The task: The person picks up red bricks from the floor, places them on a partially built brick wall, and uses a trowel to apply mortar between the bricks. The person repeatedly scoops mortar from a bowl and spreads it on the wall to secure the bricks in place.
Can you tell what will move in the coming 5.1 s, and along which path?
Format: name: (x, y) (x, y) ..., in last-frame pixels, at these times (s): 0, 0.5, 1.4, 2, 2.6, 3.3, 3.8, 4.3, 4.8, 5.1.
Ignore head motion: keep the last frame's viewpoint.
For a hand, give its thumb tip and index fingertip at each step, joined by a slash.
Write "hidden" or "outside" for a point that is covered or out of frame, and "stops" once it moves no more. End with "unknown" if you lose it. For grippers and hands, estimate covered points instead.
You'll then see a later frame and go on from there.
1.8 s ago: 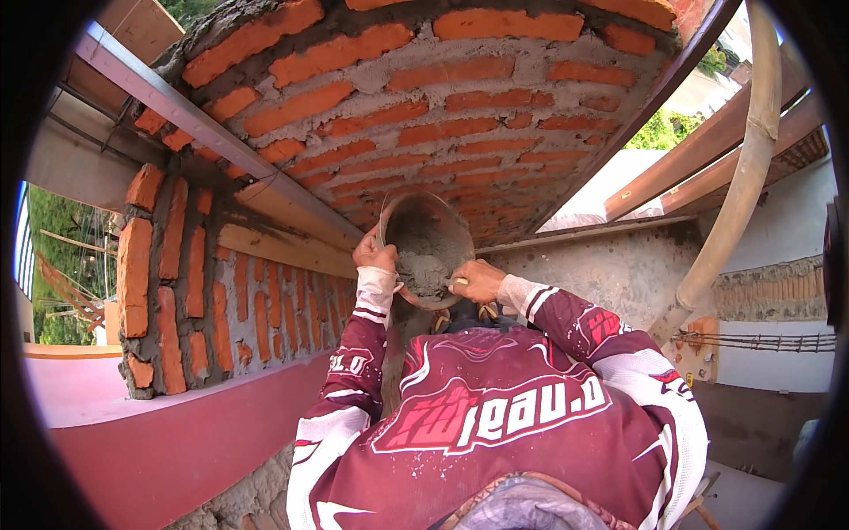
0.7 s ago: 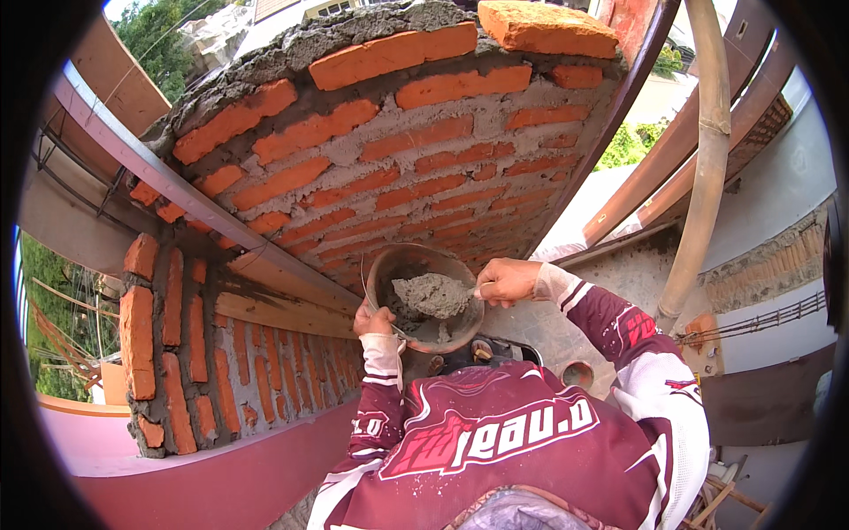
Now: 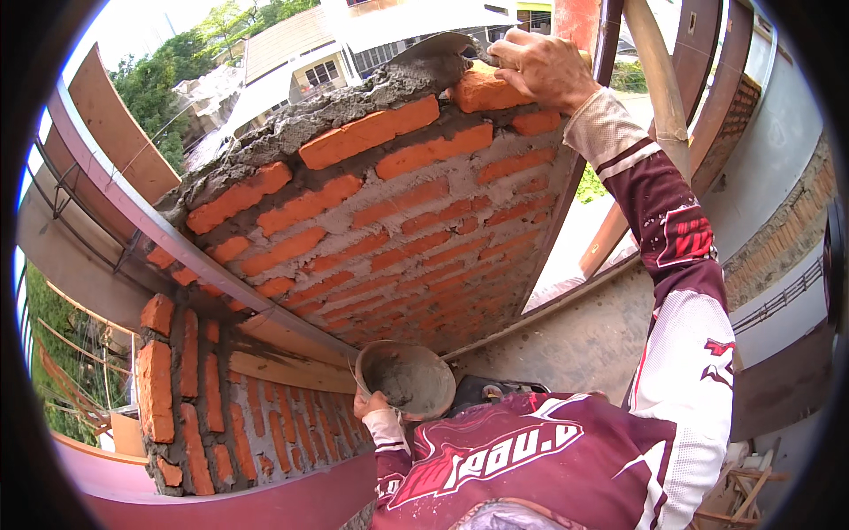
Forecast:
round mortar bucket: (405, 380) (406, 382) (414, 347) (412, 342) (405, 352) (410, 347) (419, 345) (424, 339) stops
trowel with wooden handle: (467, 49) (516, 34) (413, 310) (411, 321) (430, 353) (433, 352) (438, 371) (445, 362) (450, 317) (447, 367)
left hand: (377, 394)/(361, 379) (377, 396)/(363, 380) (380, 353)/(371, 350) (379, 346)/(371, 329) (372, 358)/(365, 341) (376, 356)/(369, 337) (386, 348)/(382, 335) (395, 345)/(388, 326) stops
right hand: (499, 62)/(498, 46) (549, 67)/(547, 53) (426, 335)/(432, 332) (428, 340)/(435, 337) (451, 358)/(452, 351) (458, 358)/(451, 348) (452, 373)/(457, 373) (460, 363)/(466, 362) (474, 337)/(475, 330) (457, 370)/(469, 371)

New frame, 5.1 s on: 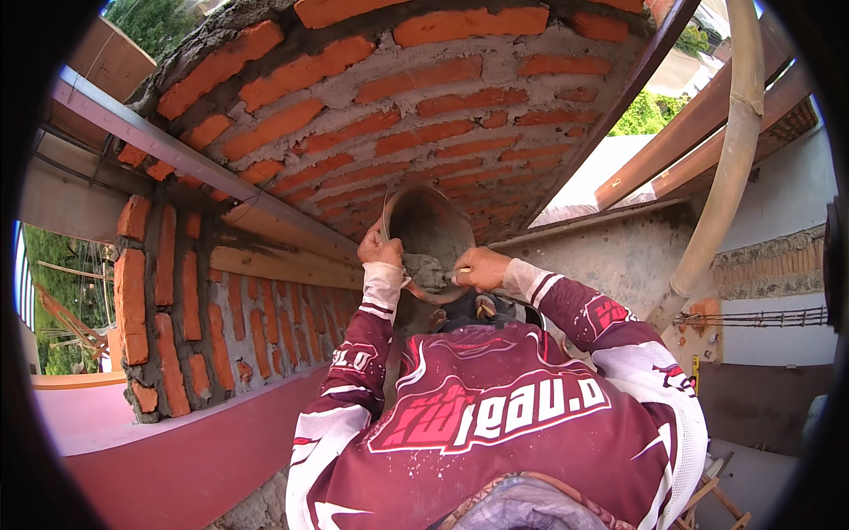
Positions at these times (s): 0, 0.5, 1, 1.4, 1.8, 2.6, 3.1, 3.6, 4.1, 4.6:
round mortar bucket: (428, 242) (433, 255) (395, 281) (362, 315) (357, 326) (378, 309) (373, 279) (378, 241) (398, 236) (405, 238)
trowel with wooden handle: (446, 274) (566, 115) outside outside outside (565, 3) (348, 109) (409, 261) (420, 216) (421, 234)
left hand: (395, 243)/(386, 219) (394, 263)/(384, 242) (364, 289)/(352, 272) (331, 324)/(319, 318) (331, 327)/(316, 325) (355, 308)/(346, 314) (343, 282)/(334, 279) (342, 239)/(339, 229) (357, 238)/(350, 239) (367, 232)/(362, 231)
right hand: (457, 280)/(469, 282) (603, 122)/(606, 136) outside outside outside (592, 21)/(579, 35) (368, 155)/(378, 145) (420, 269)/(429, 260) (437, 244)/(438, 234) (448, 249)/(450, 243)

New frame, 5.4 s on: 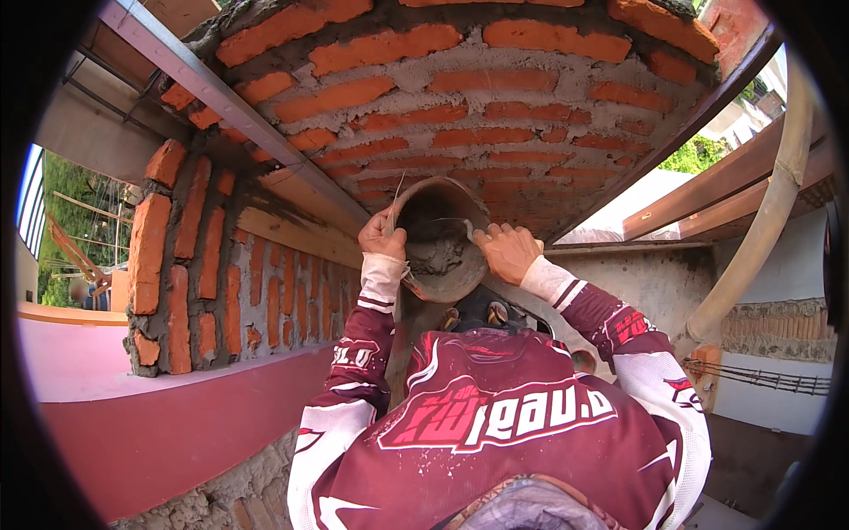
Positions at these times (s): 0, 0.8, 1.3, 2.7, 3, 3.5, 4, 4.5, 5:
round mortar bucket: (439, 238) (446, 239) (452, 238) (466, 261) (444, 268) (440, 267) (435, 269) (431, 274) (425, 268)
trowel with wooden handle: (459, 227) (482, 218) (473, 251) (751, 44) hidden hidden hidden (738, 10) (707, 80)
left hand: (399, 231)/(399, 217) (414, 230)/(417, 224) (410, 227)/(410, 216) (424, 253)/(411, 256) (400, 266)/(387, 269) (396, 268)/(386, 270) (395, 271)/(385, 273) (392, 280)/(382, 279) (385, 275)/(375, 273)
right hand: (489, 251)/(485, 240) (500, 251)/(500, 244) (494, 274)/(495, 262) (771, 81)/(772, 90) unknown

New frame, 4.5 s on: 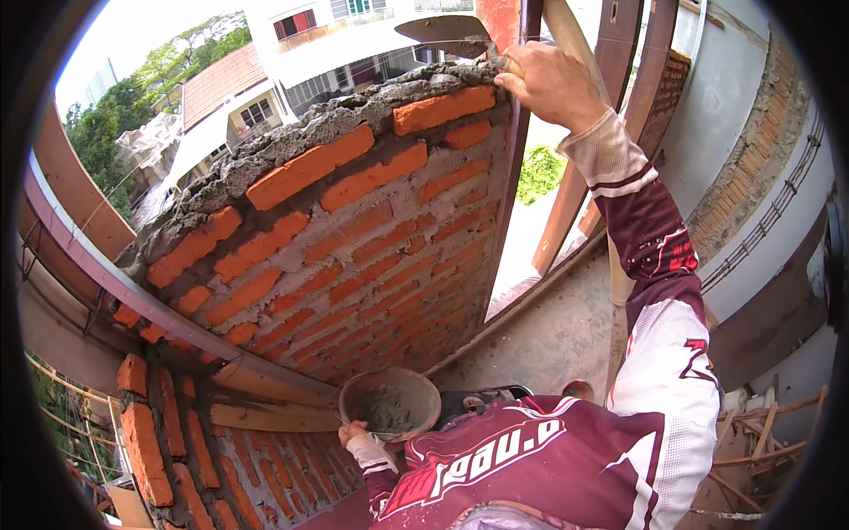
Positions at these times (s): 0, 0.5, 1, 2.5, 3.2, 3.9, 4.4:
round mortar bucket: (390, 404) (382, 402) (390, 399) (410, 382) (404, 389) (419, 385) (480, 400)
trowel with wooden handle: (483, 45) (494, 122) (504, 153) (427, 382) (434, 386) (441, 399) (495, 421)
left hand: (361, 423)/(353, 426) (353, 422)/(344, 424) (357, 416)/(351, 419) (387, 401)/(381, 401) (372, 413)/(370, 415) (387, 385)/(381, 378) (448, 387)/(452, 378)
right hand: (498, 79)/(508, 68) (513, 140)/(525, 142) (514, 154)/(502, 167) (444, 376)/(440, 364) (512, 360)/(518, 372) (504, 470)/(491, 485) (531, 453)/(507, 448)

